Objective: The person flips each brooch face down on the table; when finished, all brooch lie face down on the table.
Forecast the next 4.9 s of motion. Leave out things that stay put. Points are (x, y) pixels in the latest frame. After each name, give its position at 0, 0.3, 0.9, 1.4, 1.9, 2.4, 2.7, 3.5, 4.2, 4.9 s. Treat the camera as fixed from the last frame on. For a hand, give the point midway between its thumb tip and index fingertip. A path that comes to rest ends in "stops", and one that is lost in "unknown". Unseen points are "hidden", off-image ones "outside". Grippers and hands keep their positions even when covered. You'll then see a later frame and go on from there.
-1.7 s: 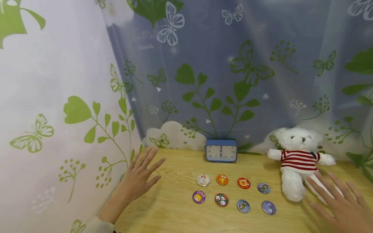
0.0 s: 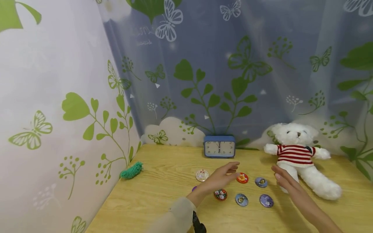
small blue brooch with dark figure: (261, 183) (261, 183) (261, 183) (261, 183) (262, 180) (261, 179) (260, 178) (260, 176) (257, 175) (257, 175)
left hand: (237, 165) (248, 169) (254, 174) (255, 176) (257, 179) (255, 178) (253, 174) (252, 170) stops
right hand: (270, 167) (266, 167) (263, 170) (262, 173) (259, 175) (259, 173) (259, 172) (260, 172) (257, 172) (257, 175)

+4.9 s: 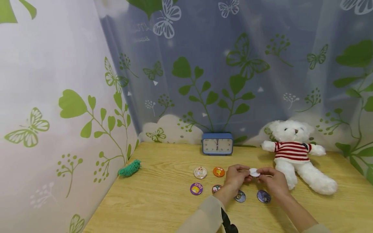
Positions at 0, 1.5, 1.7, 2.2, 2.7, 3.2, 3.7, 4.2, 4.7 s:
small blue brooch with dark figure: (254, 172) (256, 178) stops
left hand: (247, 167) (250, 175) (251, 175) (250, 175) (252, 175) (253, 182) (256, 187) (256, 189) (256, 192)
right hand: (255, 171) (255, 174) (256, 172) (257, 170) (261, 171) (269, 179) (272, 185) (270, 187) (269, 188)

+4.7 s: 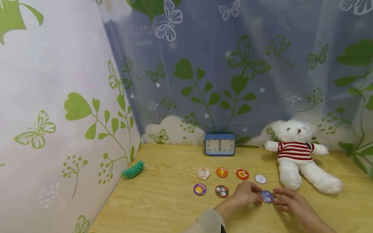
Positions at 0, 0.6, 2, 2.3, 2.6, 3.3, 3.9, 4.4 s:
left hand: (260, 192) (264, 190) (264, 187) (263, 185) (263, 183) (264, 186) stops

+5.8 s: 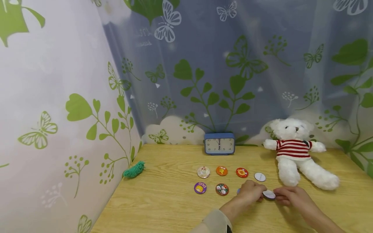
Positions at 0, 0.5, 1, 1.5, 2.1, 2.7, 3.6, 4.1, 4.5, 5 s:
light blue brooch with dark figure: (239, 192) (239, 192) (239, 192) (239, 192) (239, 192) (239, 192) (244, 193) (246, 193) (246, 192) (246, 189)
left hand: (263, 188) (263, 188) (262, 181) (251, 175) (238, 178) (235, 187) (240, 188) (243, 188) (243, 186) (242, 183)
right hand: (271, 185) (275, 185) (273, 178) (260, 178) (251, 180) (250, 182) (249, 184) stops

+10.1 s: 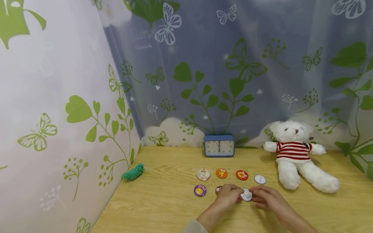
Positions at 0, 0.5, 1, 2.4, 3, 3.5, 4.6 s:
left hand: (242, 187) (241, 185) (235, 175) (237, 172) (236, 173) (235, 171) (234, 167)
right hand: (248, 186) (251, 180) (251, 173) (246, 165) (243, 167) (242, 170) (242, 166)

